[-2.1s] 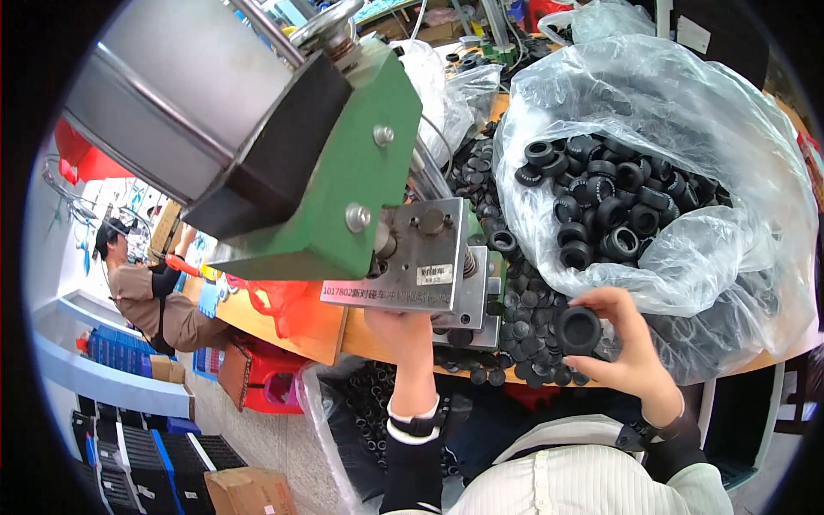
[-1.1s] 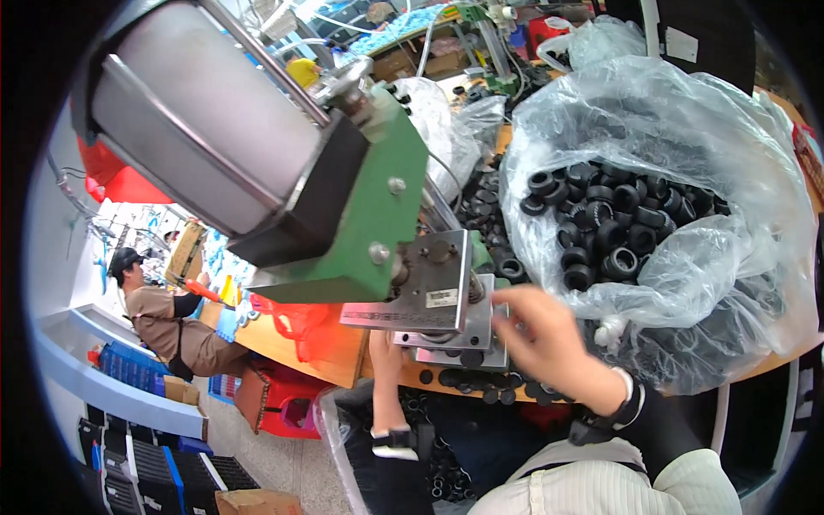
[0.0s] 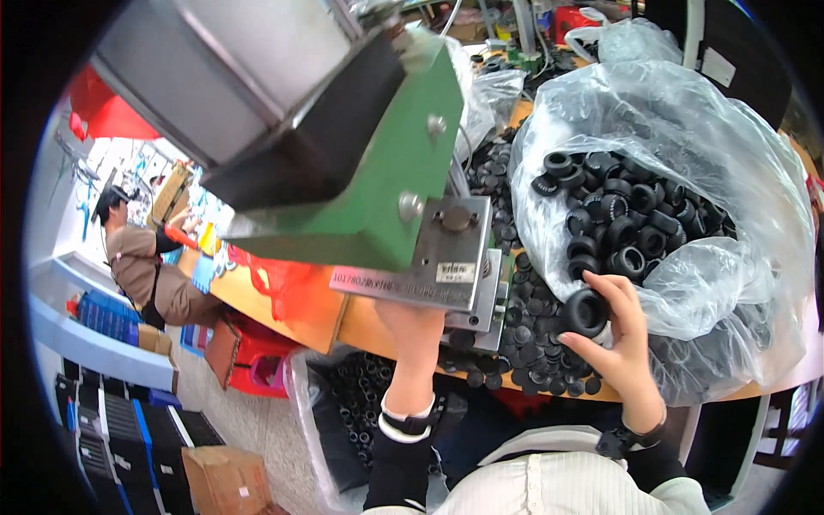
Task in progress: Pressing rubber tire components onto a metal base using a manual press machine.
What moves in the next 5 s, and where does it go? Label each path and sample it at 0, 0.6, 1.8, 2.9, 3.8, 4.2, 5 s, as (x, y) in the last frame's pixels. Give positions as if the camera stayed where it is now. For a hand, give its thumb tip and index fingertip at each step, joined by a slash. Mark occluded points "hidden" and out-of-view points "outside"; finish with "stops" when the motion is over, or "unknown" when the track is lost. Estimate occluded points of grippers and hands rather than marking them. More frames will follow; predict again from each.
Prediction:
black rubber tire: hidden hidden (610, 257) (436, 310) hidden hidden hidden
black rubber tire: hidden hidden hidden hidden (656, 276) (584, 321) (437, 310)
left hand: (448, 275)/(414, 251) (361, 391)/(311, 390) (371, 293)/(371, 282) (370, 367)/(333, 362) (382, 294)/(371, 281) (446, 274)/(415, 251) (388, 303)/(386, 287)
right hand: (566, 337)/(588, 276) (427, 324)/(424, 291) (613, 266)/(619, 245) (438, 320)/(435, 296) (637, 299)/(654, 287) (576, 349)/(591, 293) (474, 336)/(480, 280)

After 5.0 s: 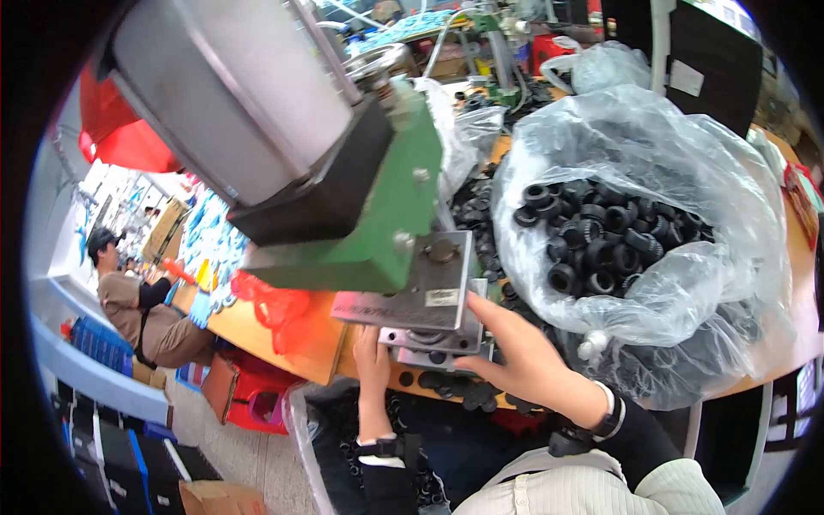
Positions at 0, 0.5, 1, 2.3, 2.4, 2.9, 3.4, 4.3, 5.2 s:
black rubber tire: (427, 336) hidden hidden (388, 351) (382, 363) hidden hidden hidden hidden
black rubber tire: hidden hidden hidden (606, 349) (587, 348) (441, 337) (427, 337) (394, 346) hidden
black rubber tire: hidden hidden hidden hidden hidden hidden hidden (673, 290) (497, 329)
large clear plastic bag of tires: (631, 238) (639, 240) (640, 252) stops
left hand: (382, 337)/(379, 321) (402, 306)/(412, 301) (379, 309)/(387, 300) (400, 342)/(376, 329) (394, 353)/(368, 340) (354, 411)/(328, 412) (385, 315)/(380, 302) (407, 331)/(371, 304) (351, 441)/(328, 453)
right hand: (463, 359)/(464, 307) (662, 363)/(662, 356) (668, 415)/(669, 404) (594, 377)/(620, 314) (578, 379)/(598, 315) (448, 357)/(449, 314) (432, 355)/(428, 309) (655, 307)/(672, 273) (418, 344)/(418, 317)

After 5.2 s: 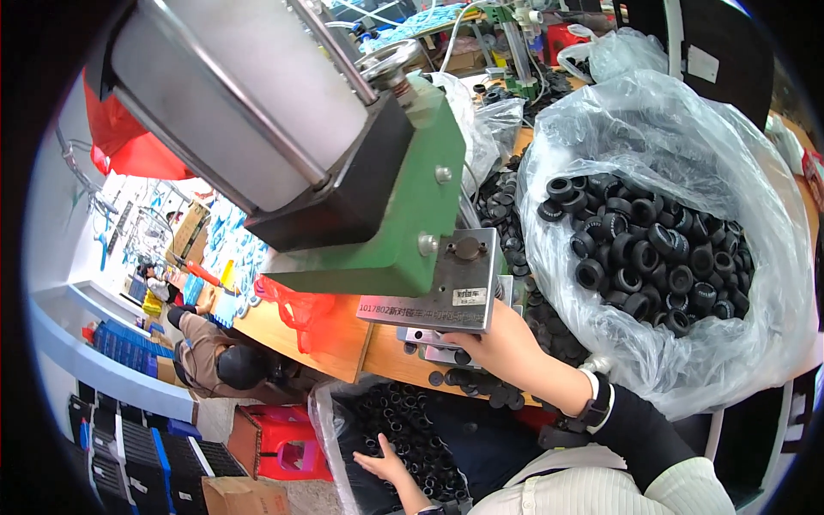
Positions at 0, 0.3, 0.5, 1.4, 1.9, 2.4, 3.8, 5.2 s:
black rubber tire: (530, 323) (462, 332) (458, 331) (437, 329) (422, 357) hidden hidden hidden
black rubber tire: hidden hidden hidden (612, 320) (479, 337) (461, 330) hidden hidden
left hand: (380, 433)/(356, 445) (399, 337)/(393, 327) (418, 297)/(421, 289) (454, 311)/(412, 291) (439, 354)/(409, 346) (409, 337)/(404, 323) (445, 324)/(419, 300) (419, 318)/(412, 309)
right hand: (451, 338)/(451, 311) (477, 355)/(484, 304) (600, 294)/(615, 248) (598, 349)/(619, 287) (484, 351)/(482, 306) (516, 343)/(518, 297) (650, 301)/(668, 271) (647, 286)/(658, 249)

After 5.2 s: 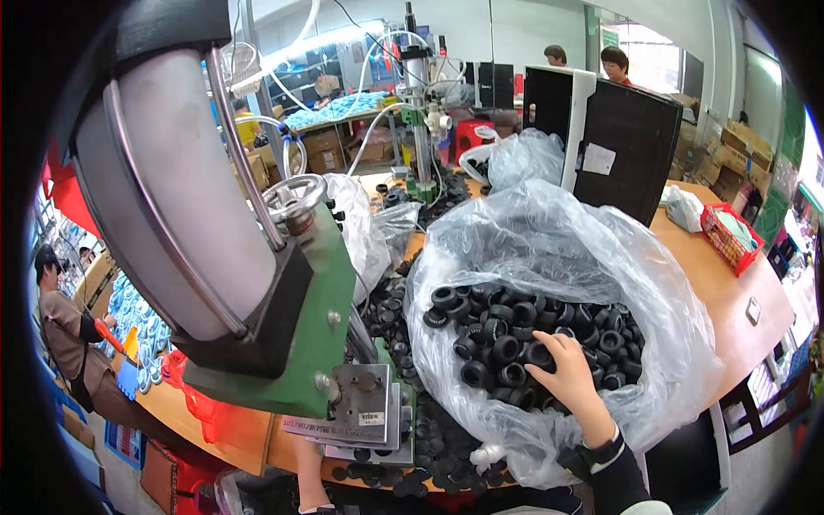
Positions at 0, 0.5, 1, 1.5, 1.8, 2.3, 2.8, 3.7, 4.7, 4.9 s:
black rubber tire: (541, 357) (518, 395) (369, 431) (355, 431) (353, 429) (349, 425) (345, 420) hidden hidden hidden
black rubber tire: hidden hidden hidden hidden (507, 371) (515, 375) (486, 397) (354, 432) (346, 425) (346, 423)
black rubber tire: hidden hidden hidden hidden hidden hidden hidden hidden (499, 406) (461, 421)
left hand: (313, 415)/(305, 405) (353, 416)/(316, 394) (316, 470)/(290, 463) (314, 416)/(299, 397) (311, 417)/(301, 401) (290, 418)/(281, 404) (361, 407)/(336, 392) (302, 425)/(294, 411) (366, 415)/(344, 396) (365, 412)/(341, 399)
right hand: (529, 372)/(537, 339) (514, 417)/(517, 370) (365, 443)/(355, 413) (442, 421)/(443, 385) (500, 392)/(514, 357) (506, 385)/(521, 362) (477, 418)/(481, 373) (349, 448)/(346, 409) (501, 428)/(501, 382) (465, 442)/(457, 395)

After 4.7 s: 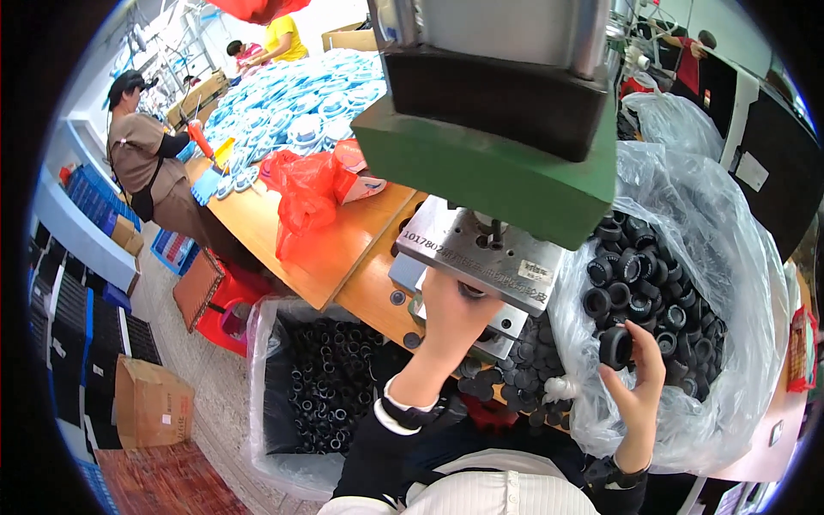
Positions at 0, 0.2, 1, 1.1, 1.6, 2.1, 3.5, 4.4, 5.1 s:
black rubber tire: (615, 348) (583, 343) hidden hidden hidden (450, 294) hidden hidden hidden
black rubber tire: hidden hidden hidden hidden (636, 333) (601, 347) (510, 274) (455, 303) hidden
black rubber tire: hidden hidden hidden hidden hidden hidden (672, 317) (520, 313) (486, 301)
left hand: (496, 290)/(486, 260) (496, 287)/(481, 262) (407, 269)/(408, 258) (407, 268)/(409, 257) (396, 265)/(395, 251) (483, 288)/(460, 258) (434, 254)/(442, 244) (465, 311)/(438, 286) (415, 284)/(419, 276)
right hand: (604, 370)/(629, 327) (572, 366)/(595, 315) (613, 313)/(629, 283) (625, 314)/(637, 292) (639, 336)/(663, 314) (595, 365)/(620, 314) (663, 320)/(676, 311) (514, 317)/(538, 275) (481, 313)/(489, 281)

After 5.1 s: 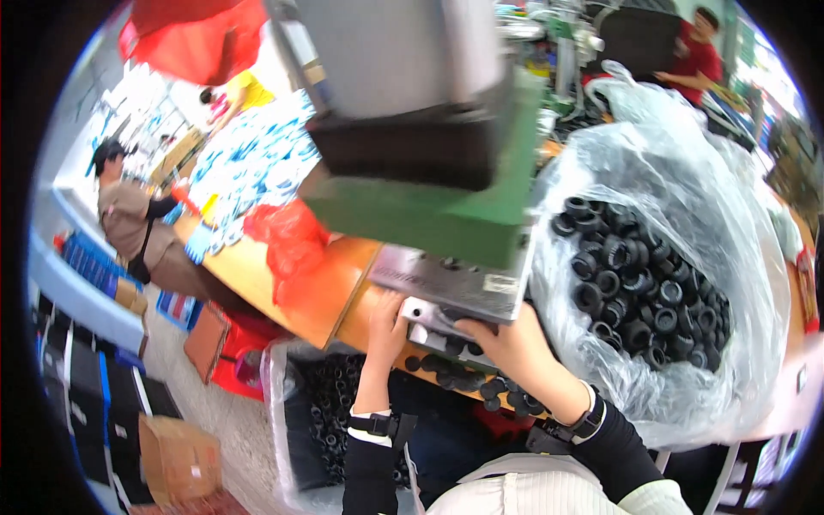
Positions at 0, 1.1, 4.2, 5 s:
black rubber tire: hidden hidden (637, 290) (469, 326)
left hand: (403, 311)/(406, 303) (453, 295)/(429, 267) (377, 301)/(381, 286) (387, 337)/(357, 315)
right hand: (464, 332)/(466, 299) (596, 342)/(617, 293) (636, 303)/(648, 280) (469, 344)/(484, 291)

